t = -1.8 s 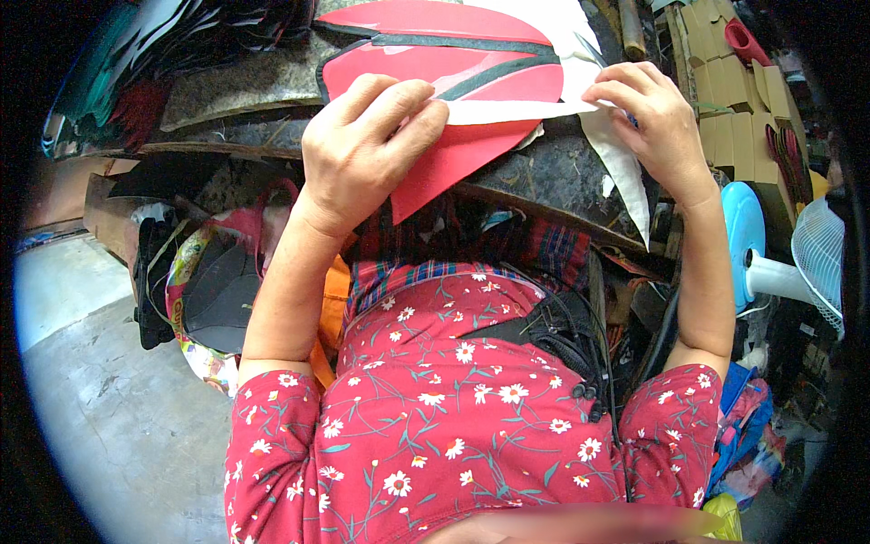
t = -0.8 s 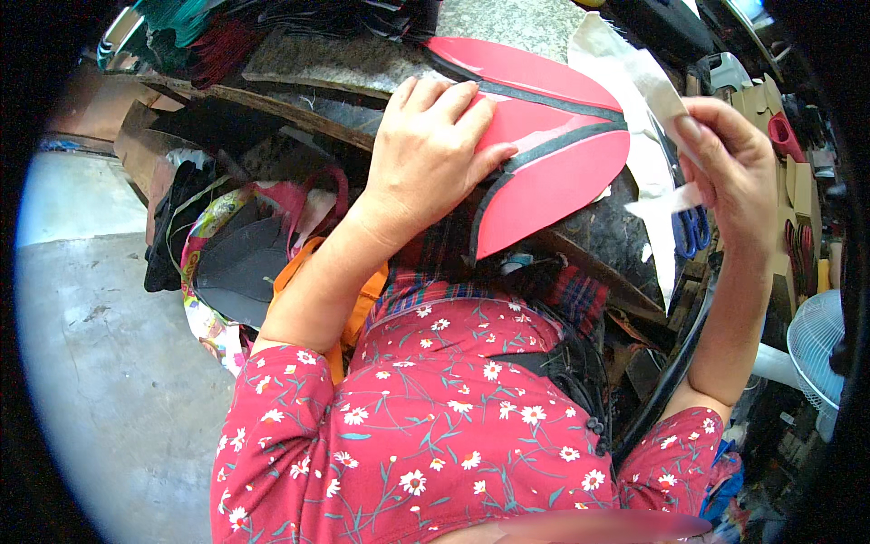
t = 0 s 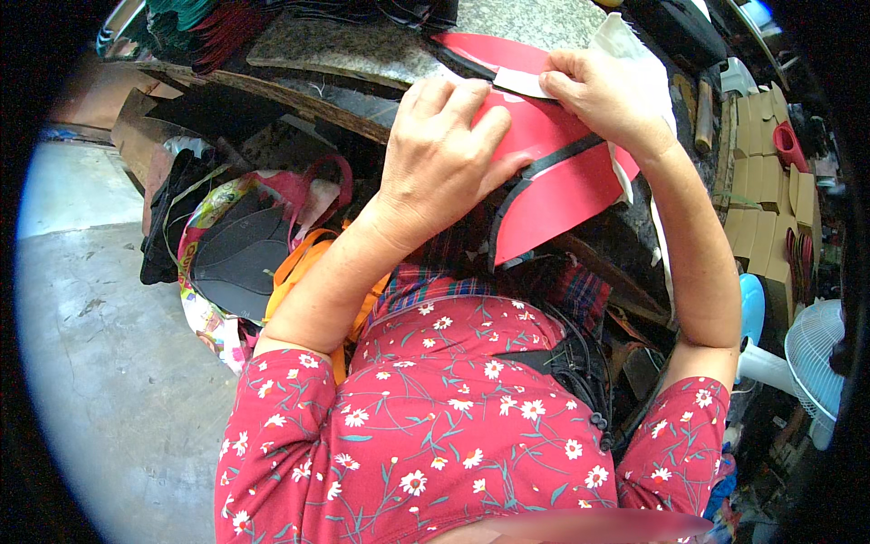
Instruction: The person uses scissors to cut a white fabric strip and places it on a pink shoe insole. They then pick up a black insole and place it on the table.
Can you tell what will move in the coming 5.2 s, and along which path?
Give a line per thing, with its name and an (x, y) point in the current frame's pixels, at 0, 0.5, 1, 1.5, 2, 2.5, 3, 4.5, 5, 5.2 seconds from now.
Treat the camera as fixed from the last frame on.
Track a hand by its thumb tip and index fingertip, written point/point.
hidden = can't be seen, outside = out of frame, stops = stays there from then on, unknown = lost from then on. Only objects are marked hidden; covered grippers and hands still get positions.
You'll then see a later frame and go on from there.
pink shoe piece with black backing: (533, 139) (542, 138) (551, 138) (530, 137) (534, 138) (525, 140) (525, 138) (542, 128) stops
white fabric strip: (544, 87) (556, 88) (569, 102) (550, 106) (545, 101) (547, 101) (553, 99) (565, 95) (541, 99) (534, 98)
blue-handled scissors: (689, 212) (689, 212) (689, 212) (689, 212) (689, 212) hidden hidden (665, 166) (694, 156) (691, 173)
left hand: (521, 155)/(497, 118) (522, 155)/(505, 105) (549, 150)/(537, 86) (533, 165)/(523, 103) (548, 151)/(537, 102) (568, 157)/(567, 113) (582, 156)/(588, 109) (644, 78)/(642, 78) (645, 244)/(672, 235) (577, 198)/(605, 144)
right hand: (545, 77)/(549, 85) (597, 89)/(618, 96) (615, 108)/(633, 123) (615, 145)/(624, 140) (615, 102)/(623, 107) (611, 100)/(620, 61) (658, 139)/(655, 115) (642, 190)/(676, 189) (673, 164)/(678, 171) (671, 182)/(682, 186)

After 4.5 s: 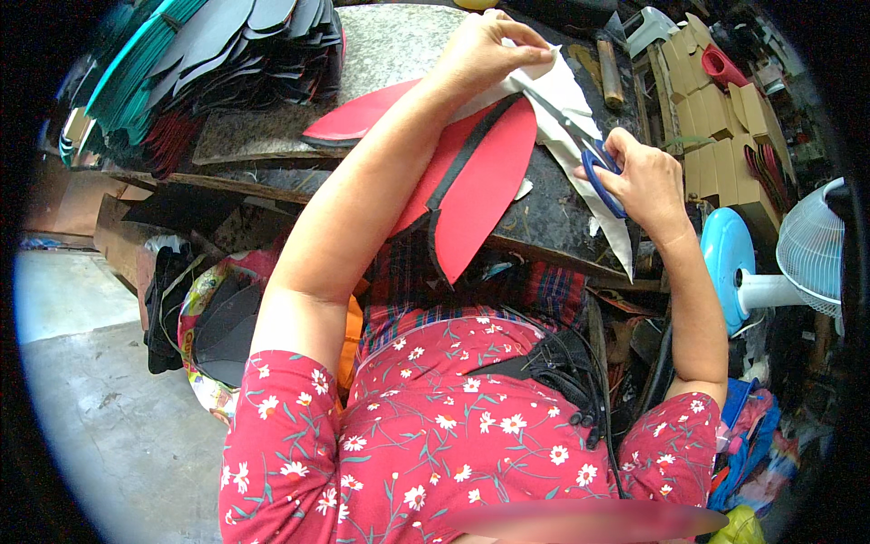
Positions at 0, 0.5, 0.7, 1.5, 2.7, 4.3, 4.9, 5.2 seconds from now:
pink shoe piece with black backing: (442, 152) (442, 152) (430, 154) (424, 93) (407, 81) (406, 93) stops
white fabric strip: (476, 103) (440, 121) (433, 122) (428, 42) (374, 60) (383, 68) stops
large white fabric piece: (568, 116) (568, 116) (568, 116) (586, 150) (579, 184) (581, 243) (603, 292) (633, 258)
blue-handled scissors: (582, 139) (617, 116) (620, 135) (656, 226) (668, 275) (671, 291) (660, 296) (626, 318)
left hand: (544, 57)/(544, 58) (587, 225)/(615, 205) (504, 203)/(514, 141) (459, 89)/(446, 50) (449, 58)/(430, 13) (586, 272)/(578, 266) (604, 257)/(629, 230) (598, 233)/(609, 177)
right hand: (576, 170)/(613, 156) (605, 132)/(614, 136) (609, 150)/(624, 150) (630, 250)/(644, 234) (633, 296)/(649, 279) (630, 316)/(645, 280) (613, 327)/(634, 296) (604, 350)/(614, 323)

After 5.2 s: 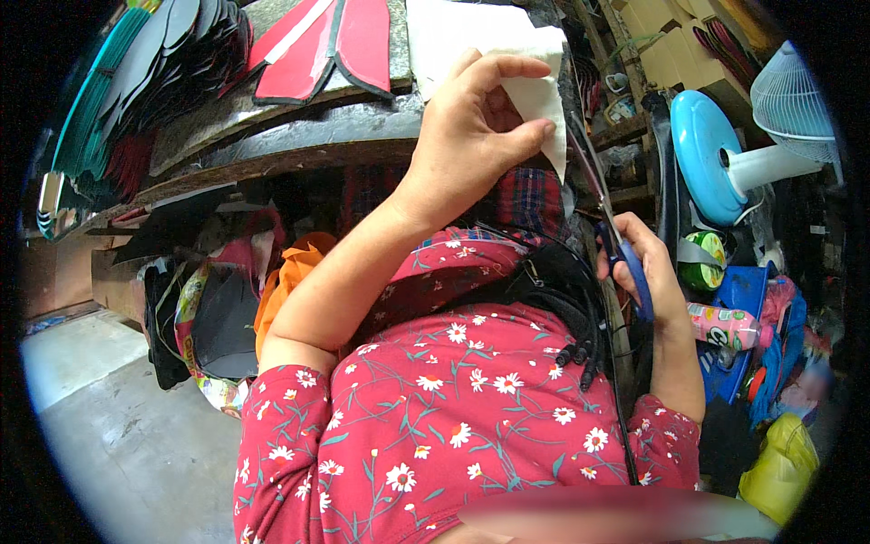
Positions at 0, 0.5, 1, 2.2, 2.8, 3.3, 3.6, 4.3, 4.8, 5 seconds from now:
large white fabric piece: (503, 57) (514, 68) (527, 70) (534, 88) (543, 95) (528, 93) (533, 94) (523, 85) (525, 89) (528, 89)
blue-handled scissors: (609, 220) (603, 234) (599, 235) (602, 241) (601, 239) (599, 243) (594, 239) (596, 240) (591, 233) (588, 227)
left hand: (551, 130)/(546, 69) (556, 145)/(522, 36) (564, 175)/(528, 47) (558, 169)/(506, 66) (565, 190)/(509, 68) (551, 154)/(487, 66) (556, 173)/(498, 70) (539, 151)/(499, 75) (550, 174)/(495, 74) (553, 178)/(498, 74)
right hand: (597, 267)/(605, 238) (593, 278)/(605, 261) (595, 276)/(598, 261) (609, 279)/(604, 271) (610, 271)/(598, 269) (604, 276)/(604, 272) (605, 266)/(599, 271) (602, 263)/(598, 268) (599, 254)/(595, 268) (600, 255)/(589, 262)

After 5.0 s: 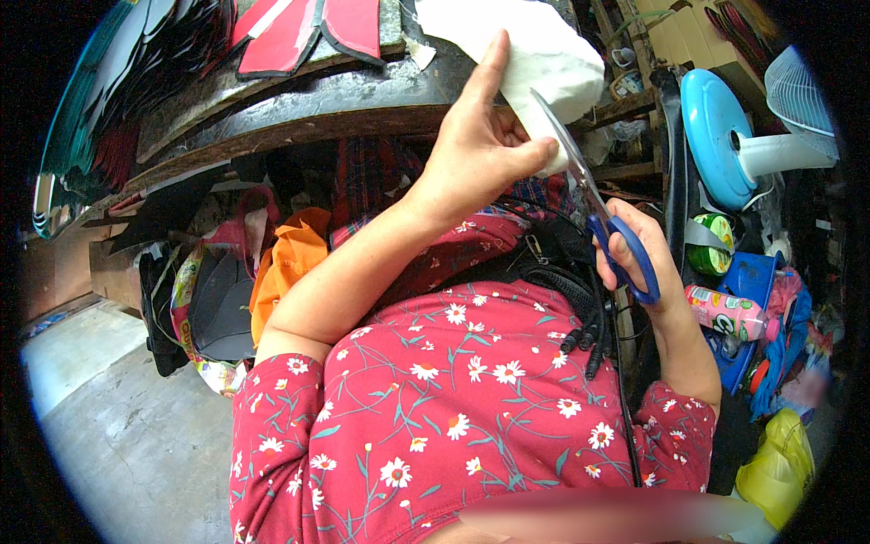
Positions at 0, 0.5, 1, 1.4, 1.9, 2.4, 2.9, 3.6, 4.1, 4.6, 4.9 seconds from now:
large white fabric piece: (533, 54) (512, 55) (515, 53) (516, 56) (515, 61) (513, 65) (500, 51) (493, 51) (523, 70) (541, 50) outside
blue-handled scissors: (597, 204) (598, 209) (592, 202) (583, 187) (572, 168) (558, 153) (544, 124) (538, 6) outside outside outside
left hand: (560, 150)/(500, 38) (536, 114)/(471, 34) (545, 131)/(474, 34) (532, 120)/(476, 36) (515, 104)/(463, 23) (503, 96)/(485, 25) (471, 57)/outside (454, 47)/outside (469, 70)/(486, 6) (467, 63)/outside (469, 61)/outside
right hand: (609, 235)/(596, 240) (608, 234)/(602, 240) (608, 225)/(593, 233) (603, 209)/(592, 225) (593, 196)/(591, 211) (585, 180)/(582, 200) (577, 144)/(563, 171) (528, 29)/(547, 26) (491, 7)/outside outside outside

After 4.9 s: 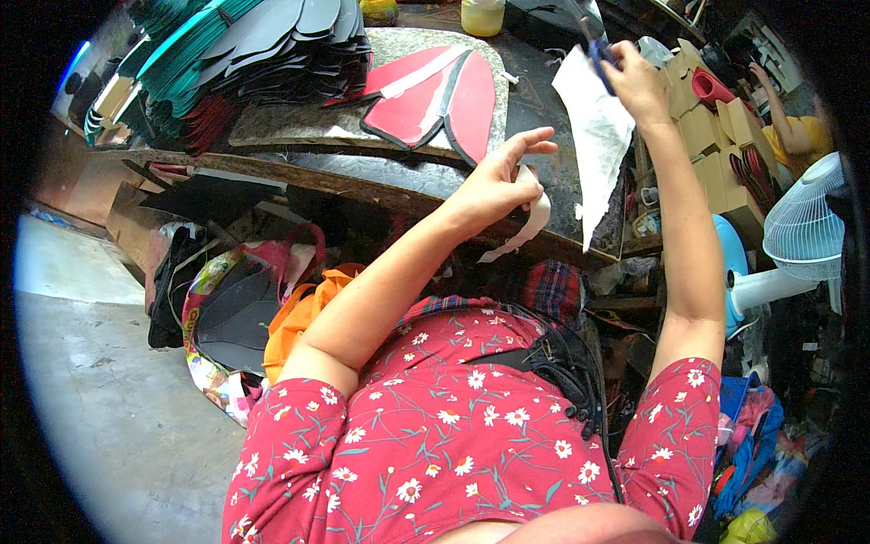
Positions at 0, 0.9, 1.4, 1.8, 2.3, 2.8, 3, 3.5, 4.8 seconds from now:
pink shoe piece with black backing: (432, 98) (432, 98) (428, 108) (422, 135) (462, 116) (460, 124) (460, 127) (470, 130) (447, 125)
white fabric strip: (421, 72) (421, 72) (424, 83) (423, 107) (460, 92) (466, 100) stops
large white fabric piece: (595, 125) (577, 115) stops
blue-handled scissors: (595, 41) (556, 119) stops
white fabric strip with tapered end: (536, 218) (569, 207) (597, 174) (566, 128) (523, 116) (510, 134) (504, 132) (506, 128) (510, 118)
left hand: (538, 190)/(549, 131) (552, 185)/(564, 155) (459, 185)/(483, 147) (445, 221)/(471, 193) (453, 209)/(484, 182) (457, 207)/(478, 174) (461, 192)/(471, 151) (481, 198)/(467, 143) (497, 167)/(476, 132)
right hand: (595, 62)/(609, 55) (580, 187)/(535, 201) (585, 130)/(581, 129) (524, 100)/(520, 99) (497, 111)/(497, 113) (492, 127)/(496, 129) (491, 124)/(495, 127) (508, 118)/(513, 116) (530, 107)/(531, 100)

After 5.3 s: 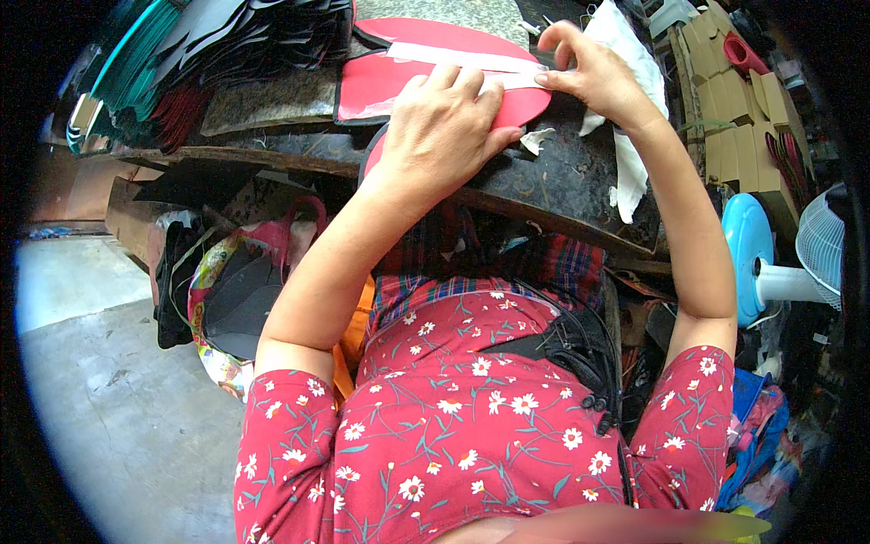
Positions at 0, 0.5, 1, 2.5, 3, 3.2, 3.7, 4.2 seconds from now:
pink shoe piece with black backing: (442, 84) (440, 87) (439, 81) (437, 114) (442, 111) (447, 97) (544, 81) outside
white fabric strip: (462, 58) (462, 58) (462, 58) (447, 83) (454, 86) (448, 72) (509, 28) hidden
blue-handled scissors: (559, 56) (559, 56) hidden (597, 122) (595, 80) (592, 71) stops
white fabric strip with tapered end: (514, 82) (482, 83) (502, 76) (507, 78) (510, 83) (513, 62) (577, 54) hidden
left hand: (512, 133)/(487, 93) (461, 153)/(435, 105) (479, 140)/(465, 89) (517, 130)/(488, 104) (520, 141)/(502, 106) (543, 118)/(517, 93) (524, 156)/(561, 95) (149, 33)/(144, 23)
right hand: (544, 60)/(543, 45) (536, 93)/(521, 60) (568, 67)/(558, 45) (591, 145)/(620, 143) (604, 93)/(623, 83) (592, 70)/(586, 45) (626, 43)/(618, 0) (562, 115)/(564, 61)

